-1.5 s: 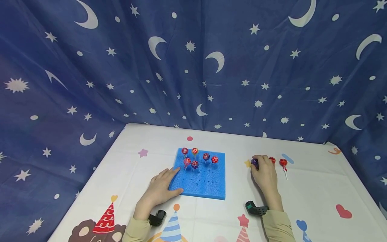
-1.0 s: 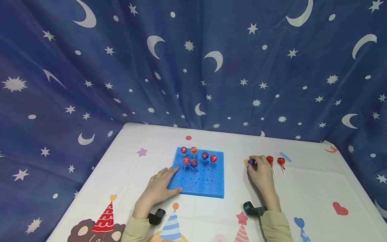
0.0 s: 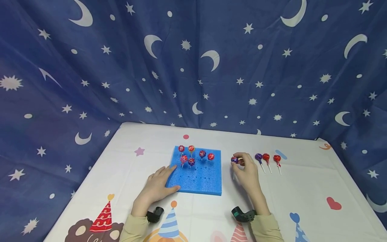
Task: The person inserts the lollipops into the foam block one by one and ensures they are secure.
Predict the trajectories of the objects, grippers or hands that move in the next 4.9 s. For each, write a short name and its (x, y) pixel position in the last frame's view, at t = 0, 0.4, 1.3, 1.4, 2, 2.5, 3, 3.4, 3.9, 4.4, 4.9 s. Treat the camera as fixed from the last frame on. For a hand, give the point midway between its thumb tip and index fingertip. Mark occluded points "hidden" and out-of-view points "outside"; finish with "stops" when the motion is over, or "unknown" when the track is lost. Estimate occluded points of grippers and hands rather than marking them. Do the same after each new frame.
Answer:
purple lollipop: (234, 160) (228, 160) (219, 163) (218, 163) (212, 164) (209, 165) (205, 163) (203, 162) stops
right hand: (232, 159) (226, 160) (217, 163) (216, 163) (210, 165) (207, 165) (204, 164) (202, 163) (201, 164) (203, 164) (209, 164)

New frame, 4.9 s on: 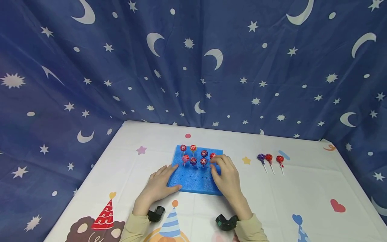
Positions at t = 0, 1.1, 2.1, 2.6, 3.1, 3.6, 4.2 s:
right hand: (211, 164) (238, 157) (259, 156) (261, 156) (259, 156) stops

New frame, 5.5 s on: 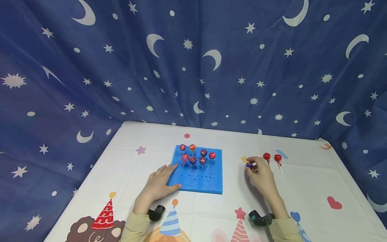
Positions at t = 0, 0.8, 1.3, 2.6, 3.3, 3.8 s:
purple lollipop: (249, 165) (237, 166) (230, 165) (219, 159) (219, 160) (216, 161)
right hand: (247, 164) (234, 165) (226, 164) (215, 158) (215, 159) (212, 161)

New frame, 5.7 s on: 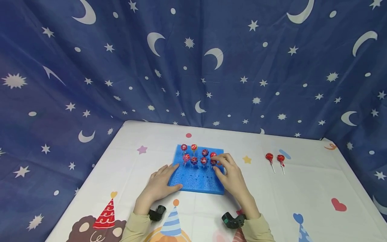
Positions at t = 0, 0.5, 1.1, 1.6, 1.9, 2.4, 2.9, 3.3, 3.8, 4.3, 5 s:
right hand: (212, 163) (213, 163) (220, 161) (230, 160) (236, 158) (246, 158) (259, 159) (267, 160) (273, 162) (273, 163) (272, 164)

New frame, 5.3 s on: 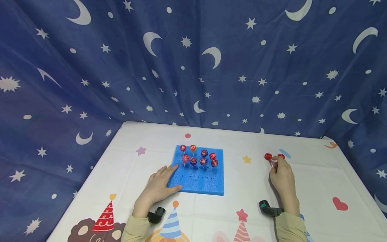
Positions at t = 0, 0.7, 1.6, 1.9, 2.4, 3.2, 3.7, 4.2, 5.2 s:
red lollipop: (268, 157) (261, 157) (243, 153) (242, 154) (235, 155) (225, 157) (220, 159) (211, 161) (194, 164)
right hand: (273, 164) (267, 163) (244, 159) (241, 159) (233, 160) (224, 161) (217, 161) (208, 163) (192, 163)

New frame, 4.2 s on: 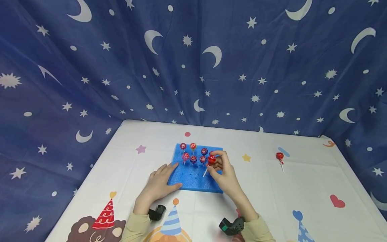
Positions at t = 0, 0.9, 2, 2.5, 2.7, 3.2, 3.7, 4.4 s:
red lollipop: (212, 159) (195, 162) (187, 167) stops
right hand: (208, 161) (192, 161) (184, 167) (184, 166) (184, 165) (184, 164) (187, 167) (186, 167)

